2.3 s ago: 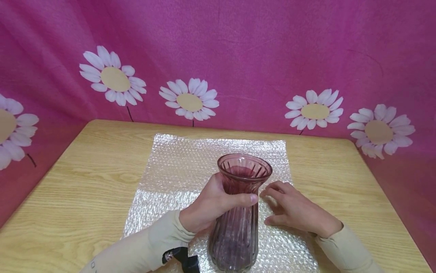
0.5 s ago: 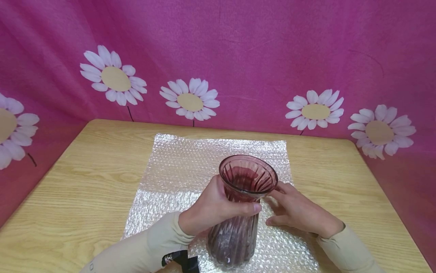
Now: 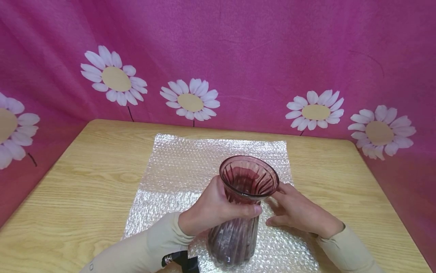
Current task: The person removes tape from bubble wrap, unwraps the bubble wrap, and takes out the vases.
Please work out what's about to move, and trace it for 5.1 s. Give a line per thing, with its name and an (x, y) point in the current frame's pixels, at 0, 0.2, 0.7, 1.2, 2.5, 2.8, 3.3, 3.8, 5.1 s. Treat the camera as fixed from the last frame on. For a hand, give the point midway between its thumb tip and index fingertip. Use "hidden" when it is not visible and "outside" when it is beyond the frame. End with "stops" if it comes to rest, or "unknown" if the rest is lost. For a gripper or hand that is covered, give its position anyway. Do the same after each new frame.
purple ribbed glass vase: (239, 212) (239, 212) (239, 212) (238, 211) (238, 210) (238, 209) (237, 209) (237, 208) (241, 202)

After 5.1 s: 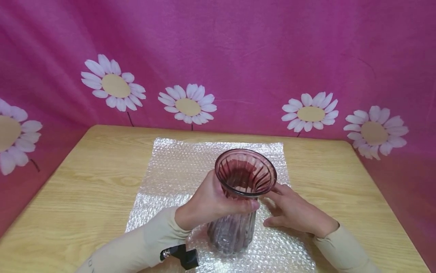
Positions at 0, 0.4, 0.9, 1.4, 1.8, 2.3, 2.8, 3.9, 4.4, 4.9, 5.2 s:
purple ribbed glass vase: (236, 203) (237, 204) (237, 205) (235, 204) (235, 204) (235, 204) (234, 202) (230, 197) (227, 194) stops
left hand: (258, 183) (258, 184) (257, 184) (257, 184) (256, 184) (256, 184) (254, 183) (251, 178) (248, 173) stops

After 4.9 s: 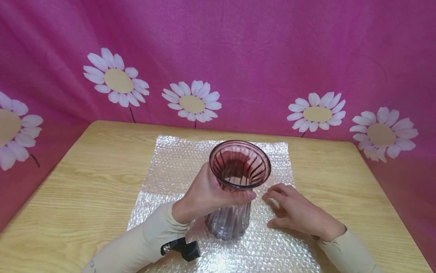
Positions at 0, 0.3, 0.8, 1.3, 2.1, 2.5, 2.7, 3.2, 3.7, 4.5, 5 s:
purple ribbed glass vase: (232, 193) (232, 192) (230, 190) (227, 186) (225, 183) (225, 182) (224, 181) (223, 179) (221, 177) (219, 174) (216, 172)
left hand: (254, 173) (253, 174) (249, 171) (247, 169) (243, 165) (243, 164) (243, 164) (241, 163) (239, 161) (236, 157) (234, 155)

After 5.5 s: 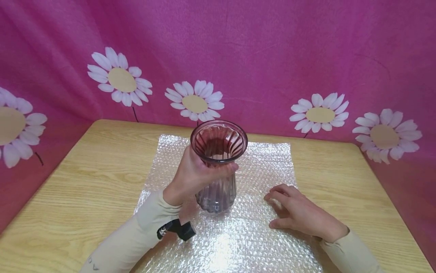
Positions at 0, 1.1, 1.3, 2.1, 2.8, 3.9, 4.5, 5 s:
purple ribbed glass vase: (217, 168) (211, 163) (209, 161) (205, 156) (201, 153) (196, 149) (193, 147) (191, 146)
left hand: (234, 150) (227, 145) (225, 143) (218, 138) (213, 134) (207, 131) (204, 128) (201, 126)

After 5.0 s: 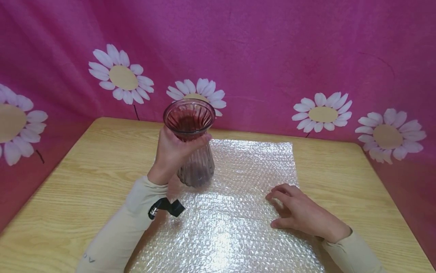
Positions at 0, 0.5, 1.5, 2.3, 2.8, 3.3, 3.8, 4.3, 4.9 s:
purple ribbed glass vase: (193, 145) (190, 143) (186, 141) (182, 139) (180, 138) (178, 137) (175, 136) (172, 134) (169, 133)
left hand: (204, 125) (202, 124) (198, 121) (194, 118) (193, 118) (191, 116) (186, 114) (183, 112) (179, 111)

